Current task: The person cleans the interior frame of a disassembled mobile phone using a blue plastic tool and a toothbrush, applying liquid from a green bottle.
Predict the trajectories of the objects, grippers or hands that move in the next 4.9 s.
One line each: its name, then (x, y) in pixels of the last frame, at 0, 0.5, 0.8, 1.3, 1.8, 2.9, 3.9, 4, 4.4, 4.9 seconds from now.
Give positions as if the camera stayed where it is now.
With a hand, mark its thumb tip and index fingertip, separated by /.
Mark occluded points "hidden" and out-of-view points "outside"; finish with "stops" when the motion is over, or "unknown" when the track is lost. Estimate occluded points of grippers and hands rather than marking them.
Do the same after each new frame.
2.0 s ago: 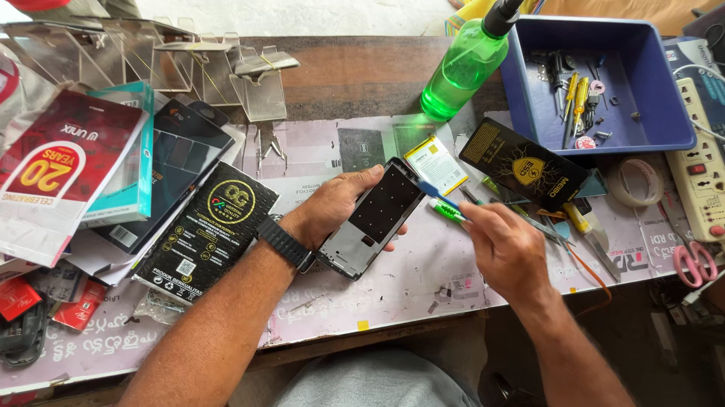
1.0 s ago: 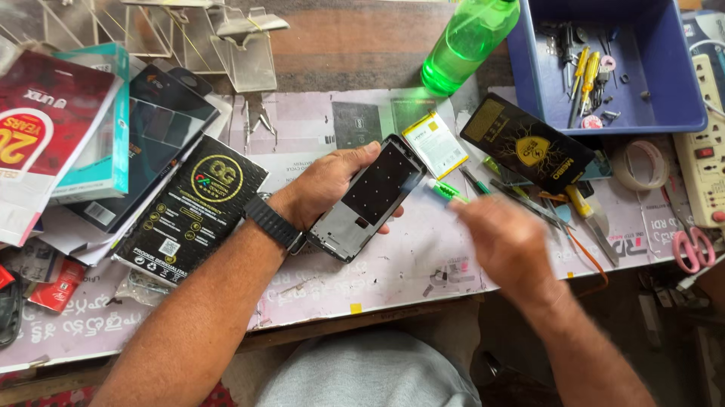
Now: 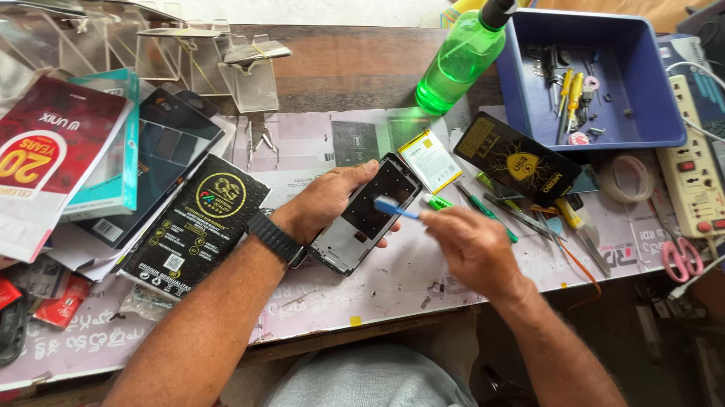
blue toothbrush: (423, 219) (504, 220) (505, 215) (509, 210) (468, 200) (444, 179) (374, 244) (387, 225) (404, 207) (433, 184)
left hand: (372, 161)/(402, 187) (366, 157)/(395, 184) (371, 158)/(396, 187) (373, 156)/(401, 186) (369, 156)/(397, 181) (367, 155)/(398, 181) (364, 160)/(392, 192) (360, 163)/(387, 189) (361, 156)/(391, 189) (365, 153)/(397, 184)
right hand: (432, 231)/(424, 214) (504, 230)/(509, 207) (505, 221)/(508, 207) (512, 215)/(513, 203) (475, 215)/(476, 199) (445, 187)/(446, 174) (393, 242)/(382, 241) (401, 228)/(395, 222) (424, 214)/(415, 207) (445, 196)/(440, 177)

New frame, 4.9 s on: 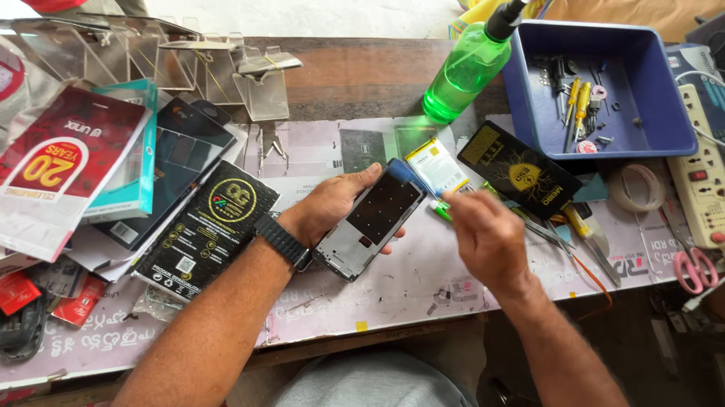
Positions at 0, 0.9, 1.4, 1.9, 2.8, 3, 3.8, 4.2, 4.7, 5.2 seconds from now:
blue toothbrush: (439, 196) (441, 183) (457, 202) (451, 195) (431, 212) (404, 228) (459, 234) (446, 235) (479, 217) (458, 215)
right hand: (451, 207)/(446, 189) (451, 199)/(450, 184) (462, 211)/(460, 197) (461, 206)/(458, 193) (452, 224)/(442, 216) (427, 233)/(419, 228) (474, 237)/(463, 227) (462, 245)/(453, 233) (487, 233)/(488, 217) (467, 225)/(463, 211)

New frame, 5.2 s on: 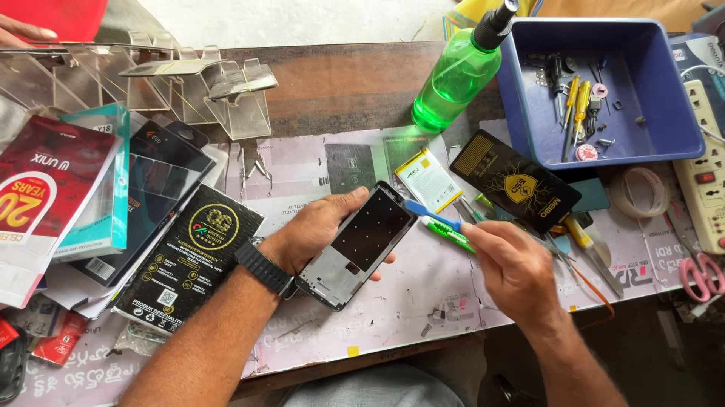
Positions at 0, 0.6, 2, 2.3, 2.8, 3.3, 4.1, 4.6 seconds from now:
black and silver phone frame: (358, 245) (360, 237) (364, 233) (366, 235) (364, 237) (360, 254) (348, 271) (343, 314)
blue toothbrush: (459, 227) (450, 216) (490, 226) (496, 221) (498, 225) (465, 231) (436, 245) (428, 253)
left hand: (363, 187)/(394, 214) (361, 179)/(395, 204) (371, 185)/(405, 194) (369, 186)/(406, 195) (368, 172)/(407, 202) (367, 189)/(407, 211) (354, 212)/(387, 226) (330, 246)/(374, 254)
right hand: (468, 237)/(464, 223) (461, 227)/(454, 213) (491, 232)/(486, 221) (498, 226)/(490, 216) (493, 227)/(499, 207) (467, 237)/(474, 222) (444, 258)/(434, 239) (431, 265)/(425, 246)

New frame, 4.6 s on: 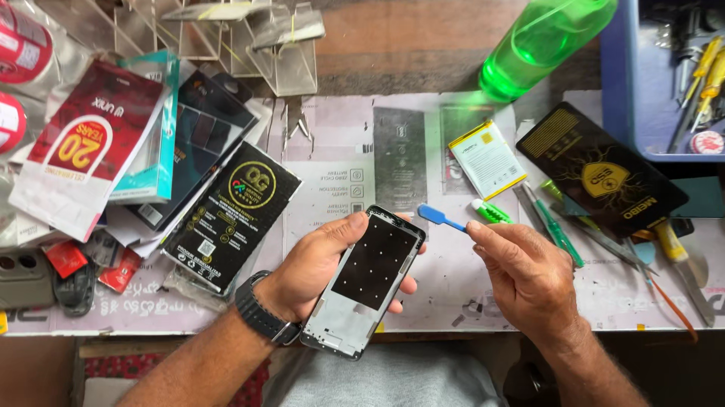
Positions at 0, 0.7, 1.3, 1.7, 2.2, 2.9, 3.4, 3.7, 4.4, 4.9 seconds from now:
blue toothbrush: (472, 233) (461, 239) (442, 243) (428, 240) (437, 243) (426, 240) (450, 248) (430, 242) (454, 241) (439, 242)
left hand: (360, 211)/(409, 224) (348, 219)/(389, 230) (348, 222)/(391, 234) (352, 224)/(391, 234) (347, 220)/(390, 234) (345, 223)/(391, 233) (341, 221)/(386, 222) (343, 222)/(389, 234) (343, 224)/(387, 227) (350, 228)/(392, 228)
right hand: (474, 247)/(470, 225) (467, 253)/(457, 230) (453, 254)/(436, 232) (447, 254)/(428, 233) (450, 255)/(434, 235) (442, 253)/(424, 233) (457, 259)/(443, 237) (445, 256)/(429, 235) (458, 249)/(451, 231) (453, 252)/(434, 233)

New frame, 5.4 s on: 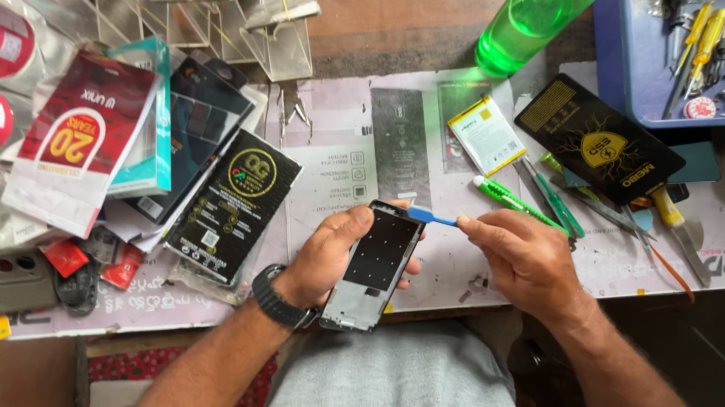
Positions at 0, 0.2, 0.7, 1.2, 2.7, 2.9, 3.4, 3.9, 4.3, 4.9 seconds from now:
black and silver phone frame: (373, 266) (372, 268) (371, 261) (372, 264) (372, 267) (373, 268) (367, 268) (373, 269) (376, 268) (374, 247)
blue toothbrush: (464, 226) (452, 221) (438, 213) (436, 211) (442, 216) (456, 220) (481, 216) (499, 223) stops
right hand: (473, 232)/(457, 216) (470, 231)/(449, 214) (457, 227)/(439, 210) (445, 225)/(429, 210) (445, 233)/(432, 217) (461, 233)/(443, 215) (475, 228)/(467, 212) (457, 240)/(458, 217) (451, 257)/(453, 234) (453, 282)/(456, 259)

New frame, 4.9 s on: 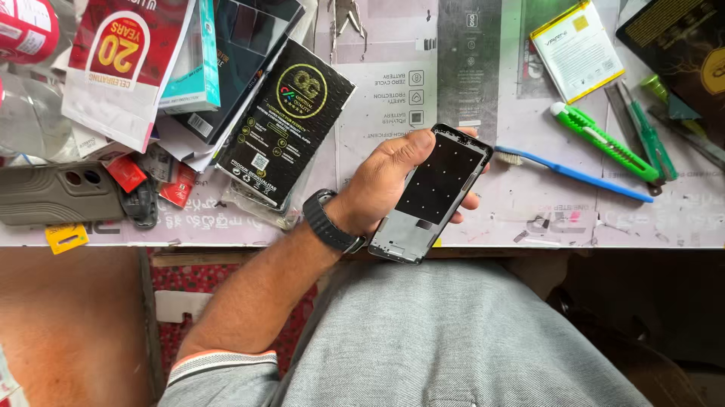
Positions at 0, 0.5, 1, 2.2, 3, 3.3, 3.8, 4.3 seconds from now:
black and silver phone frame: (431, 193) (436, 175) (433, 187) (427, 184) stops
blue toothbrush: (574, 173) (574, 173) (574, 173) (513, 150) (499, 152) (503, 149) (495, 146) (500, 143)
left hand: (425, 135)/(473, 137) (427, 120)/(473, 117) (425, 130)/(468, 134) (421, 128)/(462, 136) (422, 127)/(463, 138) stops
right hand: (514, 240)/(523, 216) (532, 247)/(543, 223) (569, 213)/(586, 187) (498, 157)/(500, 130) (501, 157)/(480, 132) (508, 156)/(493, 129) (502, 155)/(487, 133) (509, 146)/(491, 125)

